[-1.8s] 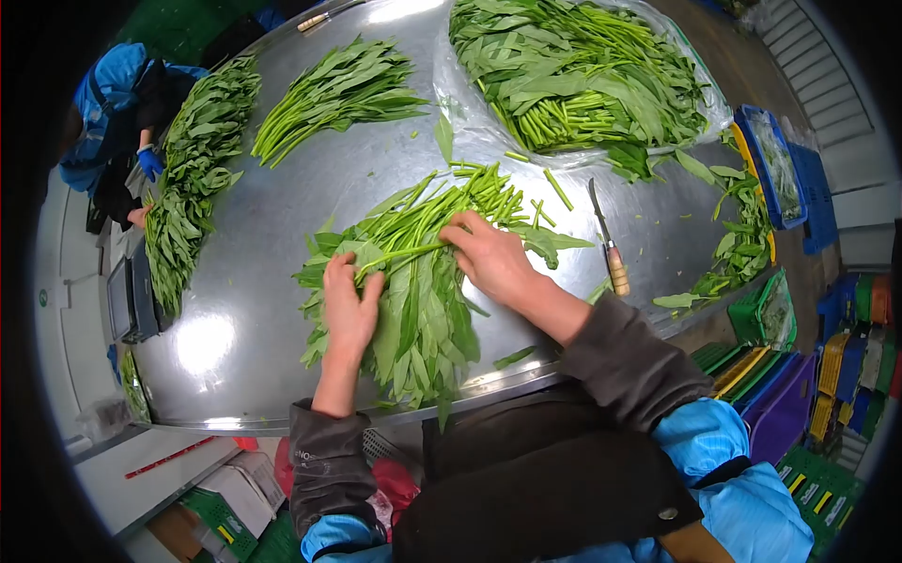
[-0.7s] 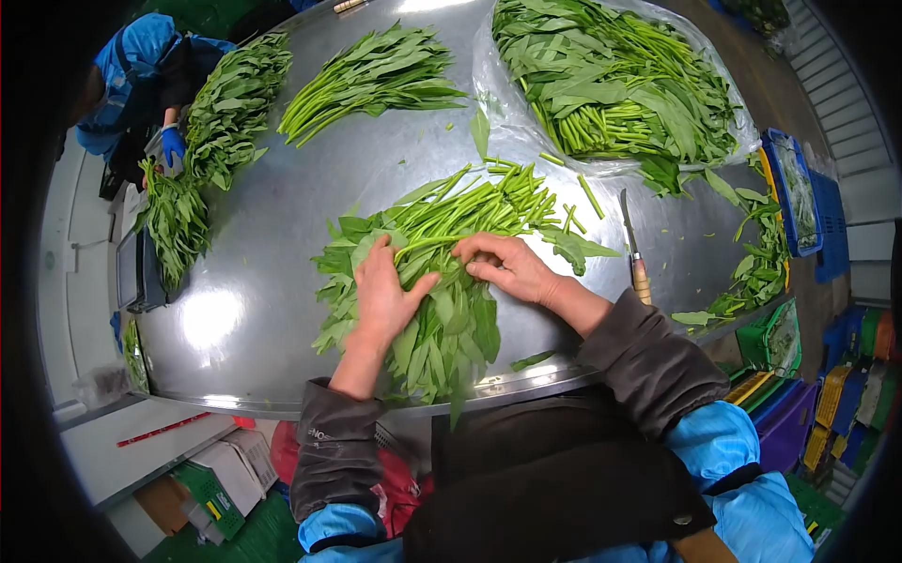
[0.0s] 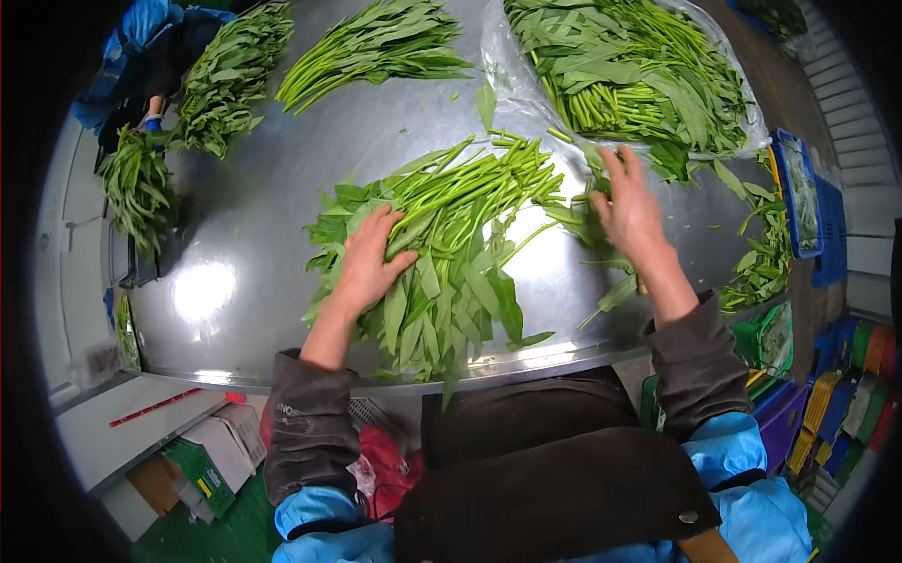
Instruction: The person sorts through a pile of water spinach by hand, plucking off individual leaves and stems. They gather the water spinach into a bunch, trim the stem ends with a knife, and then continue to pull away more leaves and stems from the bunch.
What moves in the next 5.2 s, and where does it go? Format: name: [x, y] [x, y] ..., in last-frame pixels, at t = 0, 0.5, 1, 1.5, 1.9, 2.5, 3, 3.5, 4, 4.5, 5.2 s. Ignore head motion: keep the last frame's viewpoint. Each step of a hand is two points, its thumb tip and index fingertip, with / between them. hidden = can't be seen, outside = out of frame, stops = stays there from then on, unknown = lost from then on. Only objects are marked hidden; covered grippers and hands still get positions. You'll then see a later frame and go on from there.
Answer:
bunch of water spinach: [427, 253] [426, 252] [426, 245] [431, 244] [429, 247] [428, 242] [441, 233] [435, 238] [432, 249] [427, 254] [427, 227]
long dark green spinach leaf: hidden hidden hidden hidden hidden [460, 265] [506, 299] [588, 215] [621, 221] stops
left hand: [412, 254]/[396, 212] [410, 258]/[397, 212] [411, 263]/[396, 213] [416, 284]/[400, 216] [395, 290]/[400, 214] [423, 287]/[402, 217] [428, 296]/[401, 211] [450, 286]/[406, 215] [373, 209]/[343, 177] [374, 233]/[358, 221] [428, 330]/[380, 258]
right hand: [605, 192]/[605, 155] [417, 301]/[419, 306] [428, 293]/[431, 300] [428, 310]/[438, 315] [428, 315]/[452, 309] [488, 277]/[485, 285] [502, 233]/[523, 262] [609, 158]/[606, 174] [521, 296]/[523, 298] [456, 291]/[477, 314] [415, 264]/[402, 280]

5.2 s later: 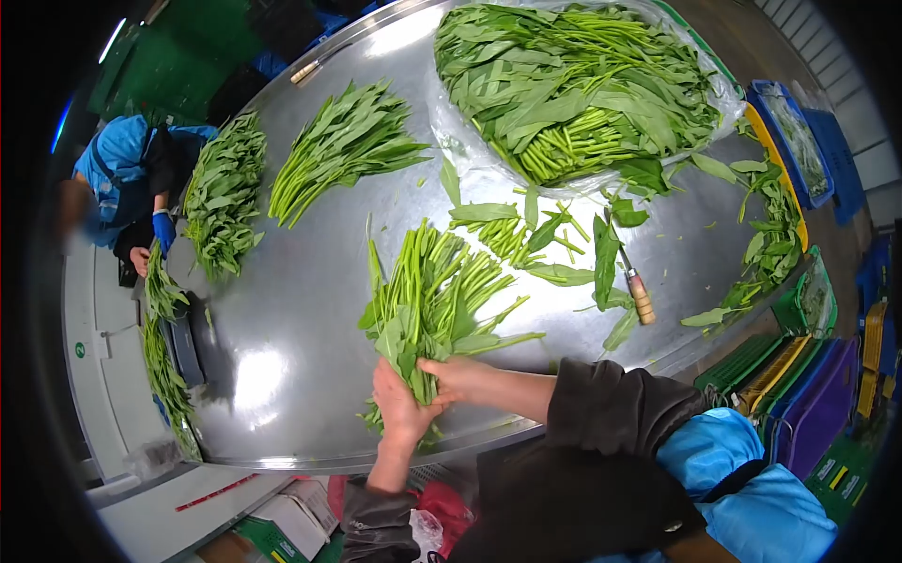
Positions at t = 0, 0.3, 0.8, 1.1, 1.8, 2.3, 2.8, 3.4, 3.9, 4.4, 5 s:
bunch of water spinach: [423, 317] [424, 320] [401, 304] [434, 303] [450, 350] [479, 370] [507, 387] [511, 391] [528, 404] [514, 405] [484, 384]
left hand: [446, 404]/[389, 353] [430, 388]/[390, 349] [393, 378]/[357, 341] [385, 391]/[399, 339] [411, 405]/[389, 358] [415, 422]/[406, 394] [448, 428]/[442, 380] [444, 442]/[437, 408] [438, 446]/[440, 430] [440, 452]/[414, 428] [426, 444]/[370, 408]
right hand: [417, 354]/[412, 367] [496, 398]/[513, 405] [570, 339]/[565, 346] [577, 313]/[571, 318] [525, 373]/[514, 342] [539, 287]/[525, 245] [515, 336]/[491, 319] [597, 228]/[600, 216] [550, 262]/[508, 330] [654, 186]/[638, 203] [560, 265]/[550, 261]

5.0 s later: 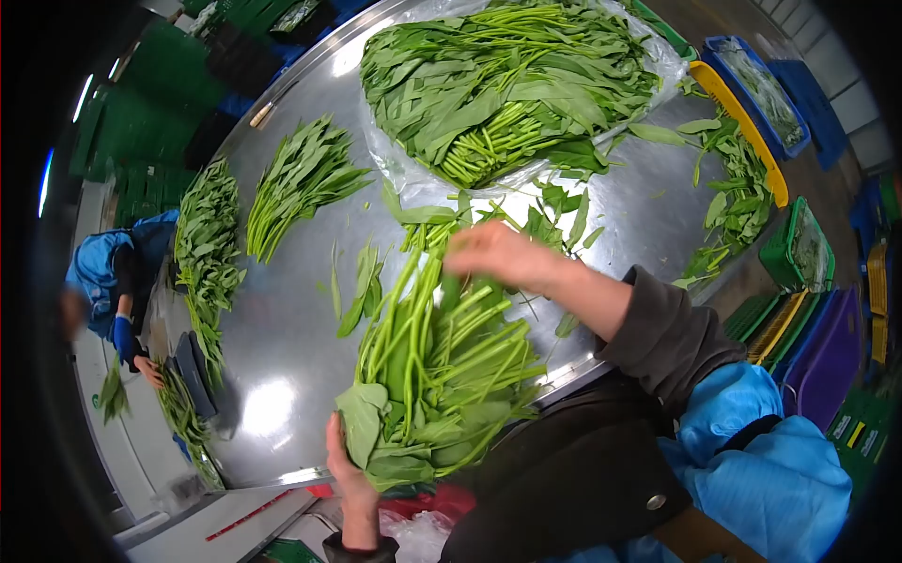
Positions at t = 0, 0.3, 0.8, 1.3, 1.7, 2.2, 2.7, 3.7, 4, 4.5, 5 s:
bunch of water spinach: [430, 383] [422, 379] [425, 381] [412, 368] [409, 367] [405, 375] [409, 371] [405, 374] [407, 362] [408, 368] [400, 371]
left hand: [385, 440]/[330, 411] [382, 441]/[322, 411] [385, 435]/[330, 404] [374, 430]/[319, 405] [378, 425]/[317, 403] [361, 432]/[310, 409] [379, 428]/[319, 407] [369, 432]/[327, 409] [378, 426]/[332, 400] [380, 425]/[322, 399] [355, 426]/[310, 401]
right hand: [461, 268]/[459, 264] [502, 224]/[507, 198] [481, 199]/[477, 214] [506, 214]/[514, 234] [448, 316]/[464, 319] [474, 305]/[498, 279] [443, 368]/[430, 335] [511, 193]/[513, 198] [425, 331]/[428, 296] [425, 316]/[413, 320] [513, 208]/[521, 197]

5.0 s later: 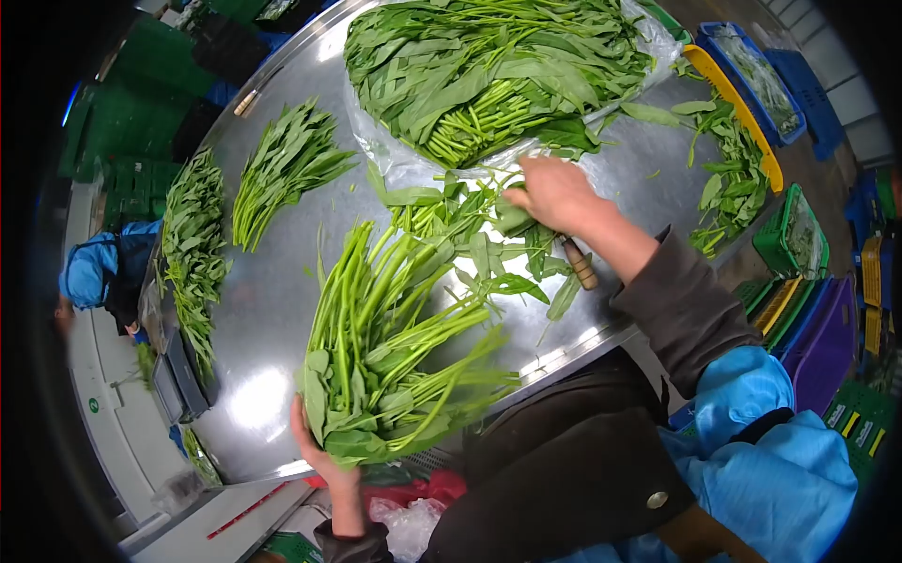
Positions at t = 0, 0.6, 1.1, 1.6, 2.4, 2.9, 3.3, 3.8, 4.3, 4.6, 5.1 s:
bunch of water spinach: [386, 359] [386, 356] [398, 356] [404, 362] [431, 359] [382, 355] [371, 350] [375, 343] [370, 344] [383, 335] [368, 347]
left hand: [342, 417]/[296, 392] [331, 405]/[303, 374] [339, 405]/[312, 372] [355, 411]/[320, 378] [387, 411]/[348, 371] [357, 431]/[343, 401] [369, 432]/[356, 398] [366, 424]/[354, 396] [363, 417]/[351, 389] [369, 416]/[356, 385] [360, 421]/[348, 394]
right hand: [500, 187]/[509, 176] [483, 192]/[476, 201] [428, 266]/[432, 266] [433, 268]/[433, 268] [460, 240]/[459, 246] [508, 223]/[505, 202] [438, 334]/[413, 262] [524, 227]/[536, 198] [498, 217]/[490, 233] [433, 263]/[438, 283] [497, 329]/[525, 328]

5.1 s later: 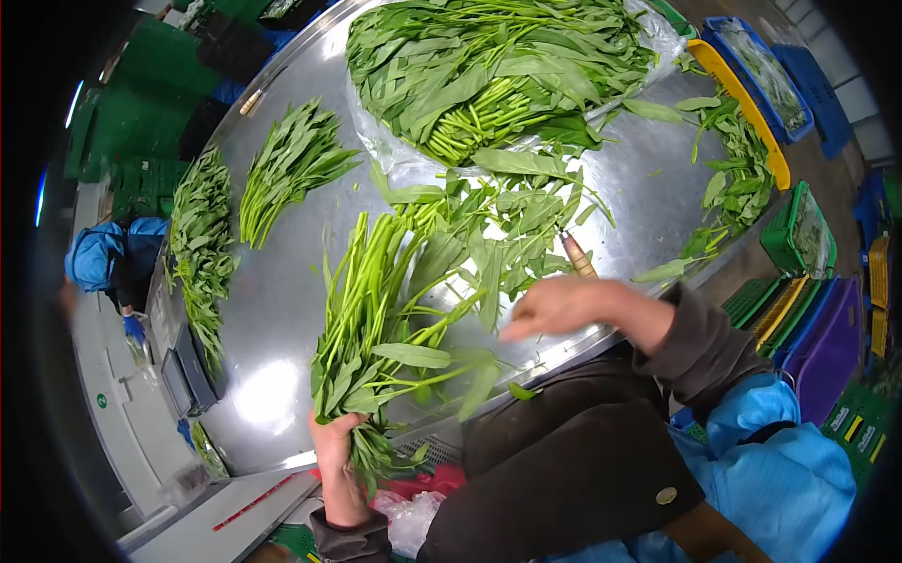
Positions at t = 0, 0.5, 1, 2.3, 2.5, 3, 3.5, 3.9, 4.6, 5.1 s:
bunch of water spinach: [369, 342] [367, 346] [358, 356] [419, 367] [424, 361] [418, 362] [411, 355] [401, 344] [402, 340] [389, 343]
left hand: [361, 414]/[350, 387] [356, 421]/[344, 393] [350, 436]/[348, 413] [401, 455]/[393, 405] [401, 456]/[393, 403] [397, 458]/[394, 407] [389, 456]/[390, 417] [377, 449]/[385, 414] [381, 440]/[391, 410] [371, 442]/[384, 411]
right hand: [494, 326]/[523, 325] [516, 298]/[498, 313] [534, 218]/[525, 206] [451, 225]/[460, 194] [426, 281]/[439, 279] [490, 154]/[500, 115] [486, 199]/[488, 197] [481, 197]/[468, 183] [459, 215]/[459, 215] [525, 159]/[530, 144]

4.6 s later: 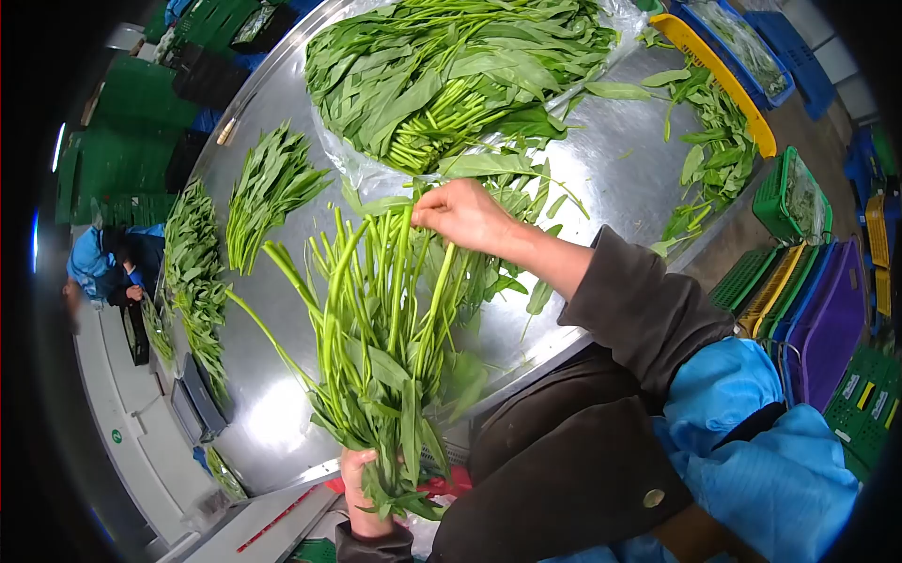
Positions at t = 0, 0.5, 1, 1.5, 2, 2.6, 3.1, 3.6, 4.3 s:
bunch of water spinach: [381, 352] [370, 355] [358, 356] [356, 356] [394, 368] [399, 368] [401, 368] [408, 362] [387, 383]
left hand: [367, 450]/[377, 420] [361, 452]/[373, 421] [349, 456]/[367, 421] [348, 457]/[374, 421] [376, 461]/[387, 426] [384, 456]/[394, 419] [388, 456]/[393, 416] [394, 451]/[401, 415] [379, 482]/[369, 446]
right hand: [418, 225]/[420, 225] [479, 160]/[483, 144] [461, 225]/[461, 222] [417, 339]/[411, 321] [500, 174]/[496, 159] [419, 291]/[407, 280] [426, 238]/[433, 265] [426, 291]/[416, 280] [436, 247]/[414, 248]

